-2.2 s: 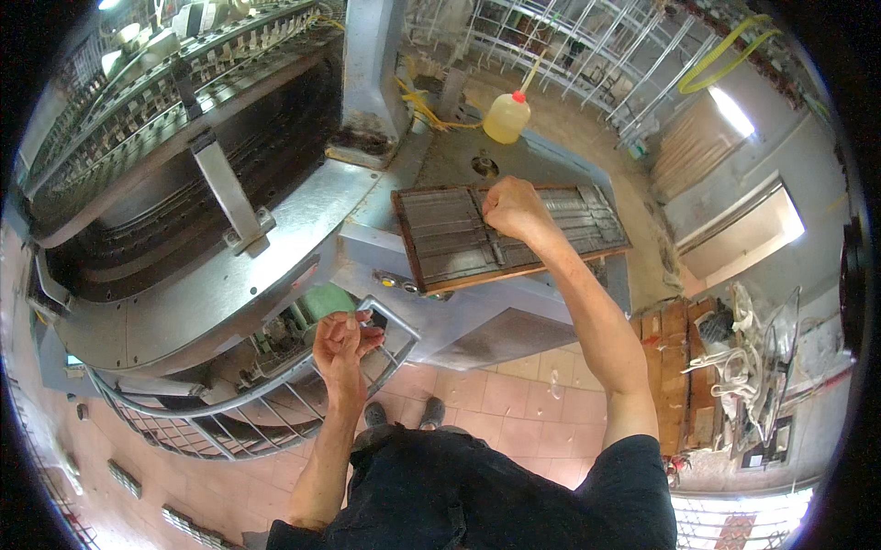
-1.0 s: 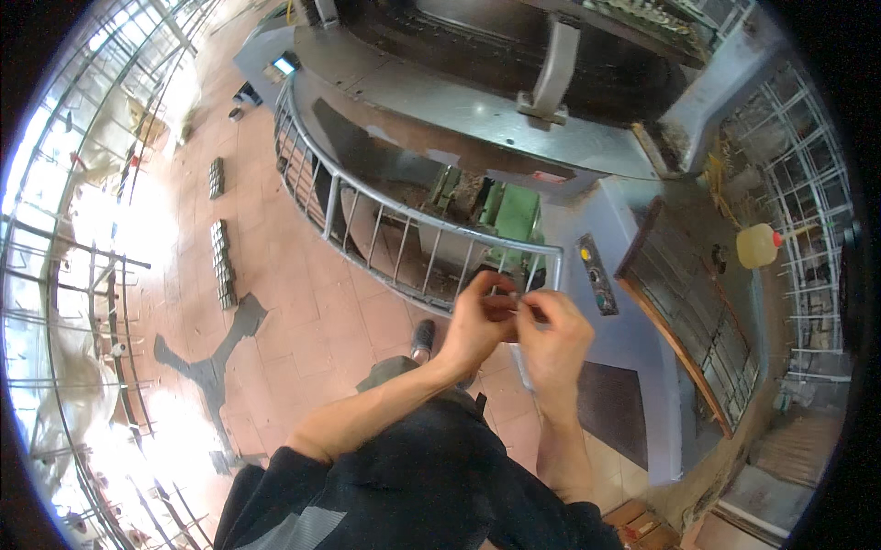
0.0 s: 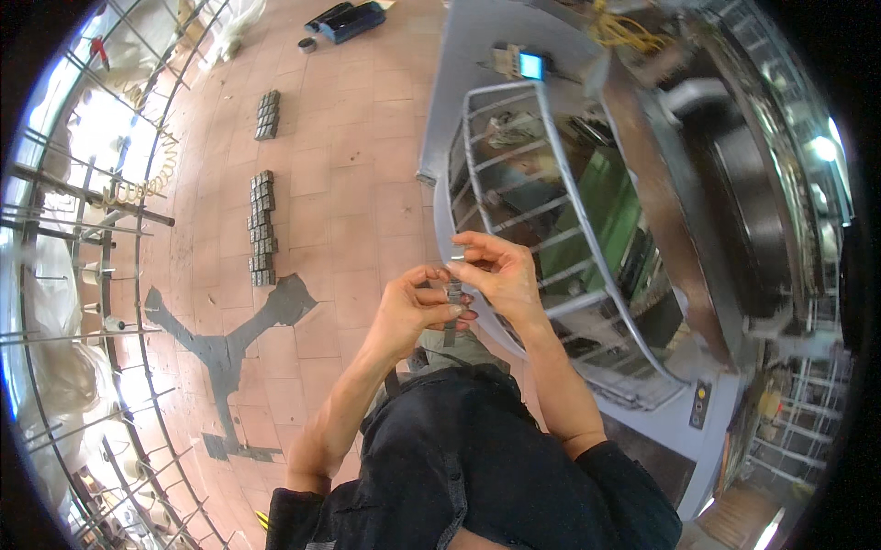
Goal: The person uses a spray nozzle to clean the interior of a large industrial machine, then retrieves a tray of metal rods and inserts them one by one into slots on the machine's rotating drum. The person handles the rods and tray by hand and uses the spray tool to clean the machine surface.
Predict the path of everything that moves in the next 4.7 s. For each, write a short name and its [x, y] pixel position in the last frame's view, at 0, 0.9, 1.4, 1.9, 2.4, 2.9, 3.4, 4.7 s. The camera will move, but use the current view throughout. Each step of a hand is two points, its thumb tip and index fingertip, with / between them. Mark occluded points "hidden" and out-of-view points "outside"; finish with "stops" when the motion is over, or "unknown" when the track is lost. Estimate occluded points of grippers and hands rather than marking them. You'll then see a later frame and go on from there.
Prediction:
bundle of thin metal rods: [453, 293] [311, 16] outside outside outside outside outside outside
air spray gun with hose: hidden hidden hidden [630, 50] [630, 50] [630, 50] [632, 60] outside
left hand: [456, 305]/[450, 281] [314, 15]/[313, 14] outside outside outside outside outside/[608, 2] outside
right hand: [456, 264]/[455, 239] [346, 20]/[348, 29] outside outside [555, 7]/[558, 18] [632, 51]/[622, 62] [632, 66]/[627, 67] outside

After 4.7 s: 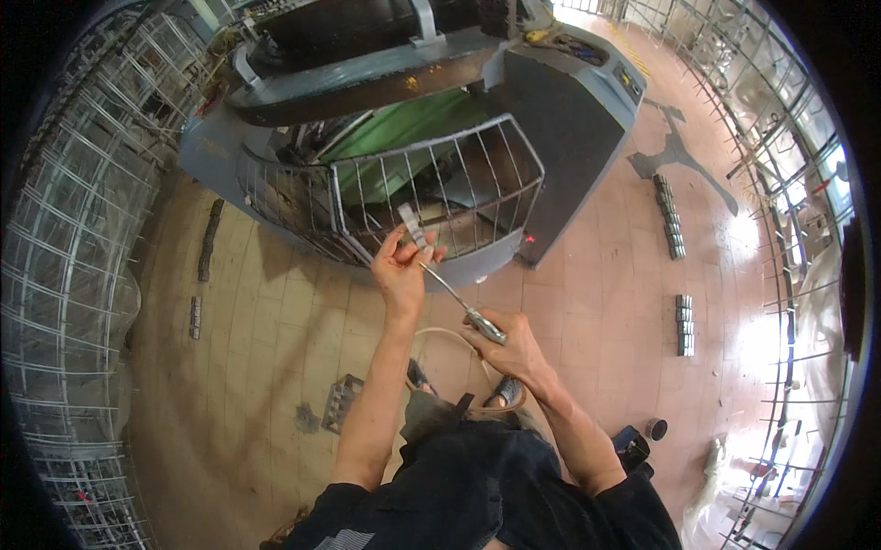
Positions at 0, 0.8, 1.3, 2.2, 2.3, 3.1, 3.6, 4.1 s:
bundle of thin metal rods: [416, 232] [501, 212] [655, 176] [661, 69] [649, 61] [594, 49] [616, 63] [598, 32]
air spray gun with hose: [479, 322] [569, 297] [700, 221] [705, 114] [706, 112] [613, 14] outside outside
left hand: [425, 243]/[408, 220] [515, 227]/[503, 204] [659, 182]/[653, 161] [665, 71]/[659, 67] [653, 62]/[646, 57] [600, 49]/[592, 49] [613, 60]/[609, 64] [598, 31]/[596, 33]
right hand: [470, 330]/[475, 326] [556, 304]/[559, 291] [685, 231]/[683, 222] [697, 122]/[694, 119] [701, 123]/[696, 118] [609, 21]/[605, 22] outside outside

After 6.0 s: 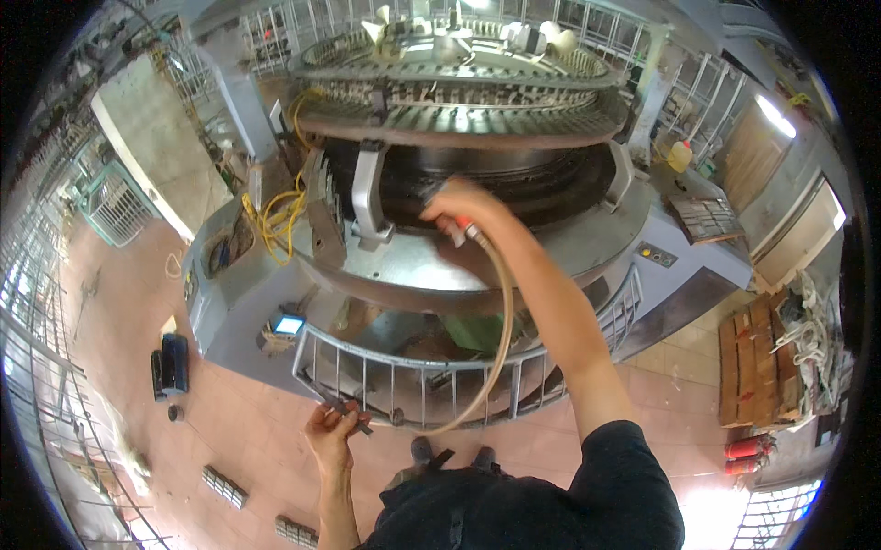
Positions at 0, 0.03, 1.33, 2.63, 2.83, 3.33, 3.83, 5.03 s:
bundle of thin metal rods: [344, 411] [342, 415] [432, 372] [488, 356] [483, 376] [473, 337] [373, 372] [185, 313]
air spray gun with hose: [446, 206] [460, 202] [624, 171] [647, 180] [644, 236] [632, 251] [588, 197] [471, 223]
left hand: [352, 414]/[341, 400] [350, 414]/[336, 399] [447, 371]/[414, 360] [501, 361]/[482, 350] [492, 371]/[484, 364] [490, 341]/[475, 330] [382, 368]/[373, 361] [188, 314]/[195, 295]
right hand: [429, 216]/[443, 222] [438, 220]/[452, 225] [617, 178]/[625, 183] [639, 201]/[641, 203] [646, 235]/[644, 235] [629, 264]/[624, 259] [574, 215]/[576, 213] [482, 224]/[490, 233]

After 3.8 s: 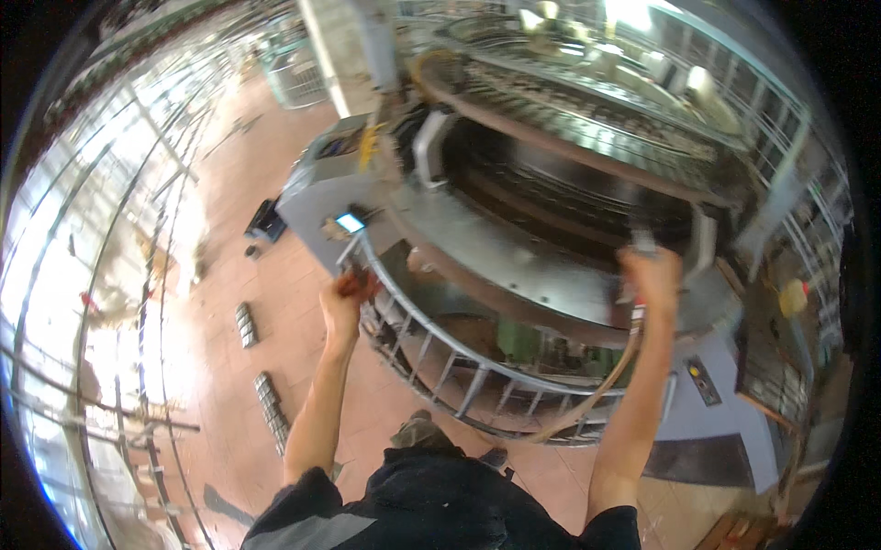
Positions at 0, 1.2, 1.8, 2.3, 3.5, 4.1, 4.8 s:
bundle of thin metal rods: [361, 279] [288, 176] [355, 198] [326, 193] [286, 179] stops
air spray gun with hose: [640, 254] [507, 213] [366, 246] [572, 214] stops
left hand: [368, 281]/[367, 272] [290, 177]/[303, 167] [353, 210]/[362, 185] [330, 199]/[333, 184] [286, 183]/[298, 172] stops
right hand: [612, 262]/[621, 264] [514, 219]/[519, 231] [346, 268]/[359, 272] [544, 209]/[546, 220] [570, 206]/[570, 216] [569, 214]/[569, 224] [566, 208]/[568, 218]

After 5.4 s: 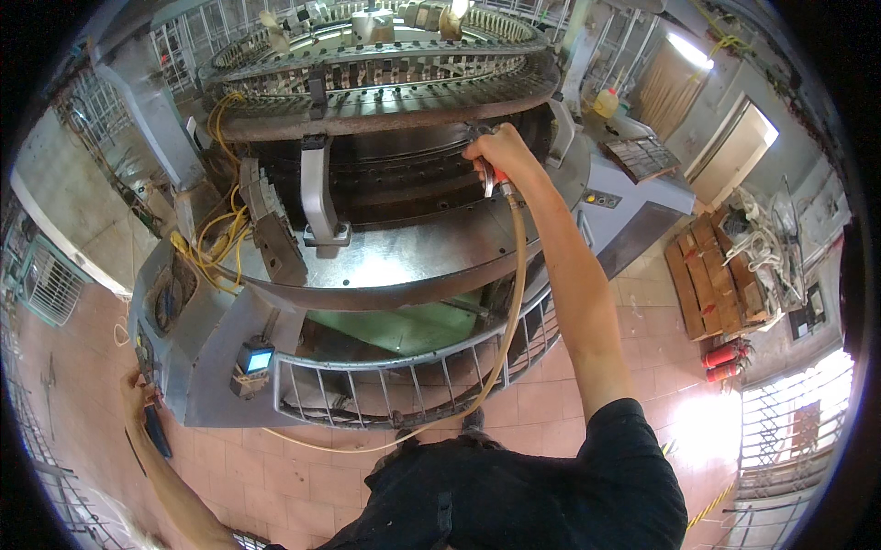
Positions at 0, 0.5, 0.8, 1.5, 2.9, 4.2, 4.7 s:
air spray gun with hose: [482, 146] [480, 169] [507, 172] [496, 157] [499, 265] [442, 189] [452, 171]
right hand: [469, 153]/[477, 161] [465, 173]/[473, 179] [477, 189]/[486, 195] [461, 172]/[467, 178] [496, 283]/[501, 257] [437, 192]/[449, 198] [452, 169]/[460, 176]

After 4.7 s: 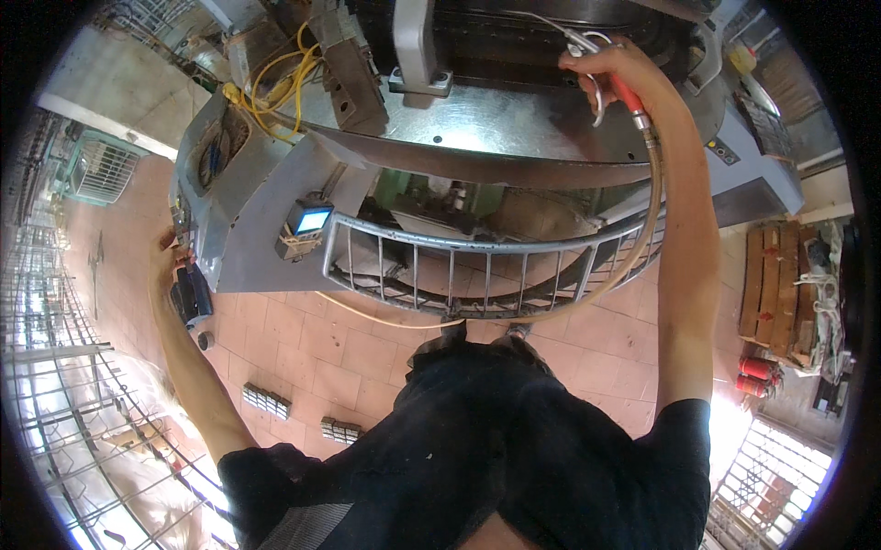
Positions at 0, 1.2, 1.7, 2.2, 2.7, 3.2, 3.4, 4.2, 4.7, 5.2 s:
bundle of thin metal rods: [180, 242] [181, 241] [180, 240] [179, 242] [180, 245] [177, 244] [155, 246] [430, 268] [486, 275] [475, 298]
air spray gun with hose: [586, 49] [564, 91] [590, 279] [604, 271] [601, 89] [566, 85] [538, 199] [617, 260] [587, 303] hidden
left hand: [184, 247]/[186, 226] [186, 245]/[187, 228] [185, 249]/[187, 228] [184, 248]/[186, 229] [187, 248]/[188, 229] [179, 245]/[182, 229] [182, 242]/[167, 228] [445, 277]/[428, 254] [507, 299]/[487, 267] [492, 314]/[474, 264]
right hand: [588, 47]/[595, 58] [564, 88]/[575, 98] [601, 300]/[607, 286] [596, 258]/[605, 254] [588, 102]/[607, 95] [561, 90]/[574, 107] [518, 218]/[523, 210] [601, 263]/[611, 250] [584, 312]/[594, 292] [494, 300]/[487, 280]

